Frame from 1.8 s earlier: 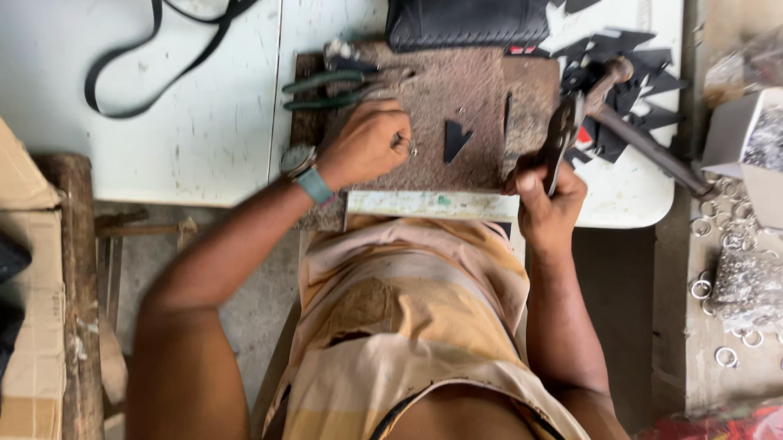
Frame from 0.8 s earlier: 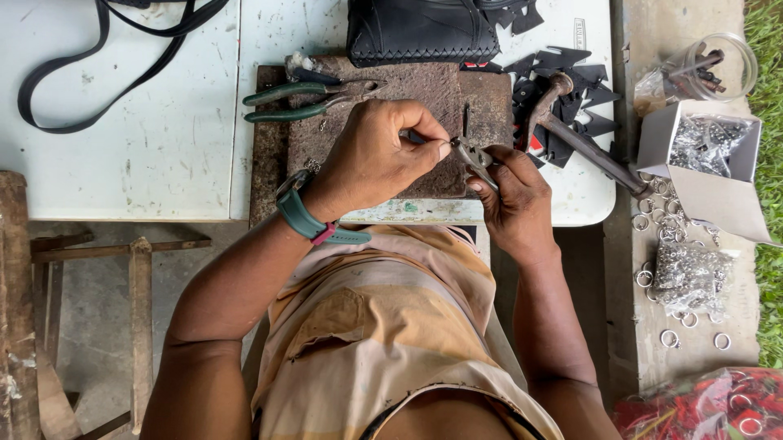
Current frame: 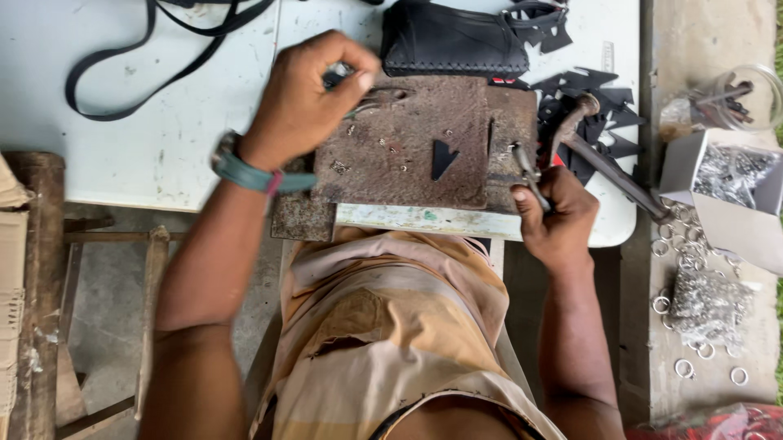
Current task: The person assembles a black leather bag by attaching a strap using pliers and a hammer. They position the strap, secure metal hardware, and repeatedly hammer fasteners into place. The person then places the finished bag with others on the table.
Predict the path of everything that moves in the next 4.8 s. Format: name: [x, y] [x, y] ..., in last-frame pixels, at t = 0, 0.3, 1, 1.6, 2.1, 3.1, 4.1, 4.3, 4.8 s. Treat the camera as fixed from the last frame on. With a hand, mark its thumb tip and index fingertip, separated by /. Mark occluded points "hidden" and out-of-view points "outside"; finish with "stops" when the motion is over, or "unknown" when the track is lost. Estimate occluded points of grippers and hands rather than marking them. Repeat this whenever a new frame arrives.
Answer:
silver slip-joint pliers: [530, 175] [525, 153] [534, 133] [548, 130] [547, 130] [540, 124] [502, 137] [501, 136] [501, 143]
green-handled pliers: [365, 99] [350, 99] [393, 114] [437, 136] [437, 136] [447, 142] [331, 156] stops
tiny metal jump ring: [513, 145] [506, 122] [509, 105] [502, 107] [500, 108] [504, 95] [469, 108] [462, 110] [464, 122]
left hand: [375, 80]/[373, 71] [347, 138]/[361, 83] [385, 164]/[378, 156] [402, 178]/[405, 166] [401, 178]/[400, 171] [420, 194]/[420, 190] [464, 118]/[463, 104] [453, 118]/[452, 110] [451, 115]/[453, 97]
right hand: [512, 187]/[541, 203] [514, 167]/[545, 160] [521, 134]/[541, 137] [555, 146]/[573, 120] [555, 140]/[574, 124] [553, 124]/[560, 119] [498, 145]/[512, 144] [500, 143]/[516, 139] [491, 158]/[503, 159]

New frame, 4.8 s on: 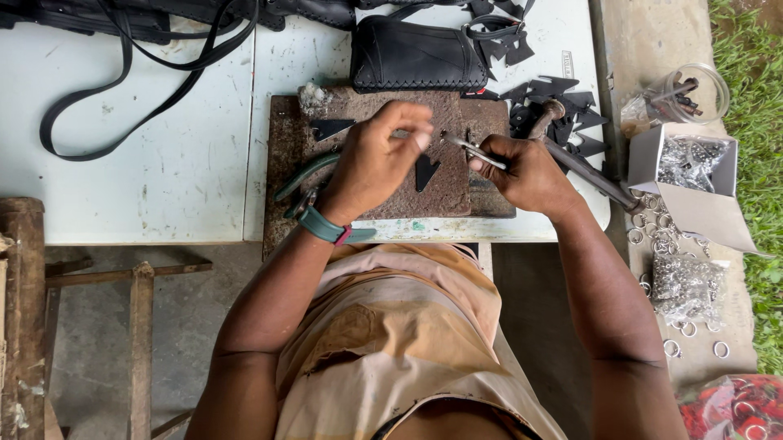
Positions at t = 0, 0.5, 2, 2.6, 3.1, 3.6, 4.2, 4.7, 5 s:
silver slip-joint pliers: [478, 152] [474, 142] [485, 135] [485, 138] [479, 143] [478, 147] [474, 155] [489, 170] [497, 172]
tiny metal jump ring: [442, 134] [438, 118] [441, 116] [441, 109] [439, 114] [452, 113] [446, 120] [469, 147] [478, 148]
left hand: [429, 129]/[430, 112] [432, 125]/[431, 117] [441, 126]/[436, 113] [434, 125]/[436, 107] [432, 120]/[435, 110] [441, 119]/[444, 110] [434, 114]/[443, 106] [349, 181]/[354, 184] [363, 189]/[354, 185]
right hand: [470, 166]/[482, 166] [467, 152]/[482, 138] [495, 142]/[500, 131] [491, 149]/[502, 142] [473, 163]/[478, 156] [471, 168]/[472, 162] [473, 168]/[483, 163] [486, 184]/[501, 182] [492, 183]/[504, 185]

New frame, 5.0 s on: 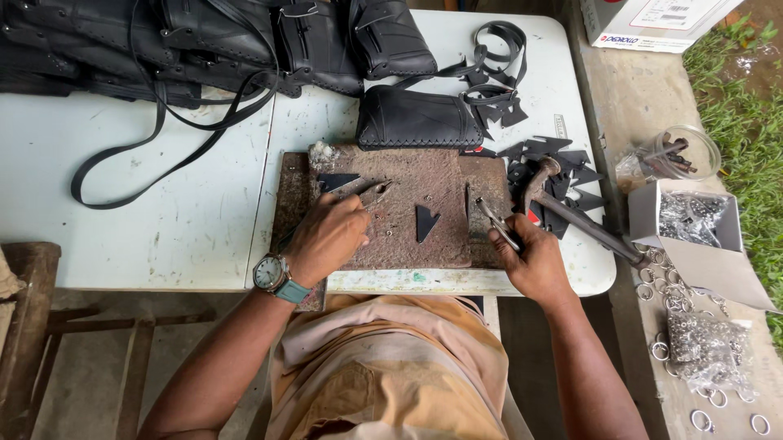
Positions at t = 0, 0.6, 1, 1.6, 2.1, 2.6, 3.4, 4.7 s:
silver slip-joint pliers: [498, 225] [513, 217] [495, 208] [484, 203] [479, 195] [493, 206] [533, 192] [538, 203]
black leather bag with red lining: [418, 120] [418, 120] [418, 120] [418, 120] [418, 120] [418, 120] [442, 123] [421, 182]
black arrow-shaped leather tab: [425, 221] [428, 208] [430, 199] [416, 188] [414, 189] [451, 188] [496, 185] [505, 203]
tiny metal jump ring: [478, 202] [496, 194] [471, 187] [452, 180] [450, 169] [481, 181] hidden hidden
left hand: [366, 240]/[358, 235] [426, 233]/[413, 229] [436, 193]/[436, 175] [440, 186]/[441, 170] [439, 179]/[439, 168] [476, 202]/[475, 185] [396, 96]/[375, 86] [361, 191]/[360, 143]
right hand: [493, 235]/[506, 238] [508, 224]/[517, 224] [493, 218]/[500, 215] [489, 217]/[496, 211] [489, 213]/[494, 203] [492, 211]/[495, 209] [532, 190]/[536, 193] [522, 191]/[526, 202]

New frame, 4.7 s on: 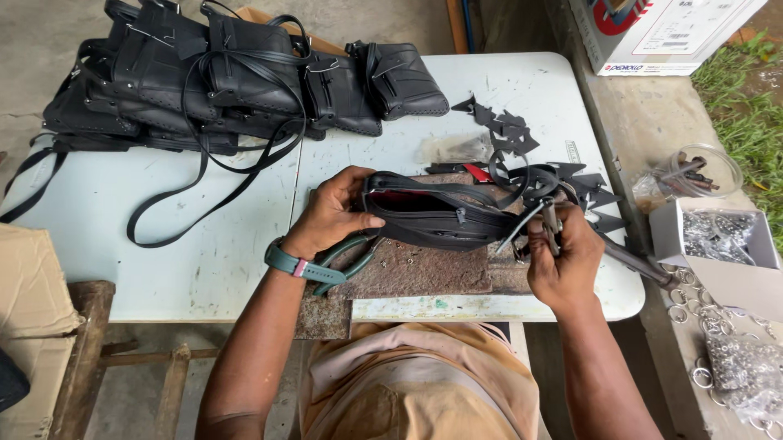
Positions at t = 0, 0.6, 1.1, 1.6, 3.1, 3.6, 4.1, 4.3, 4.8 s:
silver slip-joint pliers: [552, 226] [509, 205] [506, 204] [509, 198] [495, 234] [491, 230] [477, 226] [470, 227] [474, 234]
black leather bag with red lining: [438, 211] [425, 207] [430, 210] [434, 204] [425, 207] [416, 207] [417, 214] [421, 214] [432, 207]
black arrow-shaped leather tab: [519, 227] [470, 205] [468, 204] [473, 195] hidden hidden hidden hidden hidden
left hand: [381, 222]/[380, 178] [412, 242]/[407, 188] [448, 193]/[443, 190] [445, 197]/[437, 195] [445, 207]/[447, 187] [444, 213]/[449, 202] [457, 210]/[451, 190] [451, 208]/[449, 197] [457, 217]/[457, 201]
right hand: [535, 215]/[540, 226] [502, 200]/[509, 201] [497, 201]/[507, 201] [497, 193]/[506, 197] [503, 249]/[511, 238] [499, 242]/[508, 238] [474, 234]/[483, 238] [465, 228]/[473, 239] [465, 237]/[475, 252]

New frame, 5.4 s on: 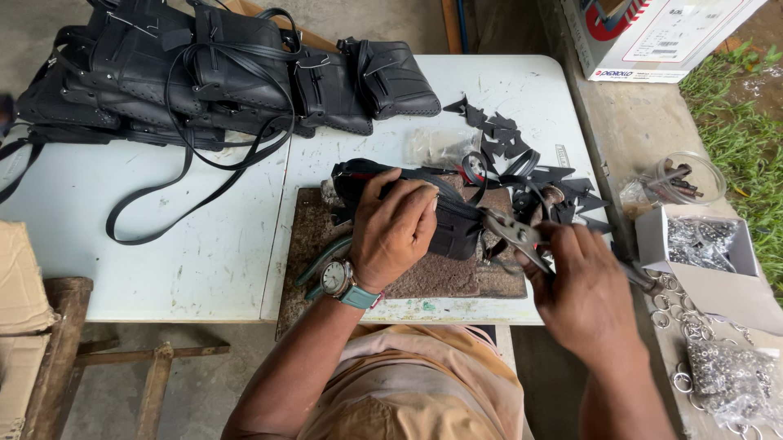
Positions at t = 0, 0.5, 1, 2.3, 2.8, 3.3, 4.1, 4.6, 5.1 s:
silver slip-joint pliers: [522, 240] [506, 217] [506, 211] [518, 206] [510, 201] [515, 215] [523, 232] [520, 231] [522, 241]
black leather bag with red lining: [416, 208] [416, 212] [419, 211] [427, 211] [429, 213] [434, 214] [436, 225] stops
left hand: [433, 201]/[432, 188] [439, 208]/[443, 193] [444, 213]/[449, 195] [436, 209]/[440, 198] [443, 217]/[448, 208] [442, 221]/[448, 212] [441, 228]/[451, 220] [443, 229]/[449, 224] [439, 236]/[459, 216]
right hand: [526, 259]/[544, 238] [525, 236]/[539, 210] [525, 228]/[543, 208] [552, 216]/[551, 200] [534, 215]/[527, 181] [556, 231]/[551, 206] [584, 259]/[566, 234] [571, 253]/[559, 238] [538, 276]/[554, 254]

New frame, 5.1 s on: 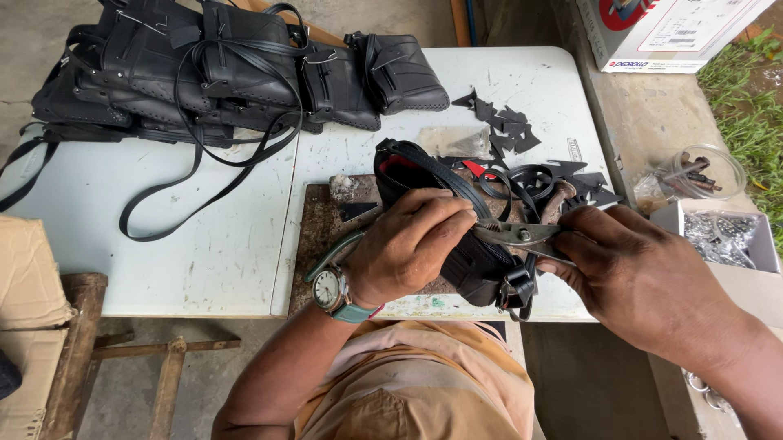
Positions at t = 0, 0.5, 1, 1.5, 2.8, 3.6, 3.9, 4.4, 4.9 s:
silver slip-joint pliers: [533, 237] [536, 232] [535, 231] [510, 237] [528, 233] [538, 227] [530, 234] [530, 252] [508, 257]
black leather bag with red lining: [448, 224] [451, 225] [449, 224] [452, 214] [452, 247] [453, 245] [438, 217] [449, 233] [448, 230]
left hand: [449, 232]/[469, 212] [457, 237]/[472, 213] [455, 235]/[471, 211] [461, 206]/[459, 196] [455, 235]/[459, 232] [462, 237]/[462, 228] [449, 234]/[459, 225] [459, 252]/[472, 236] [467, 227]/[466, 215]
right hand: [549, 273]/[566, 250] [555, 272]/[573, 254] [554, 273]/[576, 254] [512, 261]/[530, 263] [589, 238]/[588, 229] [589, 255]/[573, 229] [531, 266]/[531, 252] [537, 286]/[542, 258] [508, 284]/[513, 270]

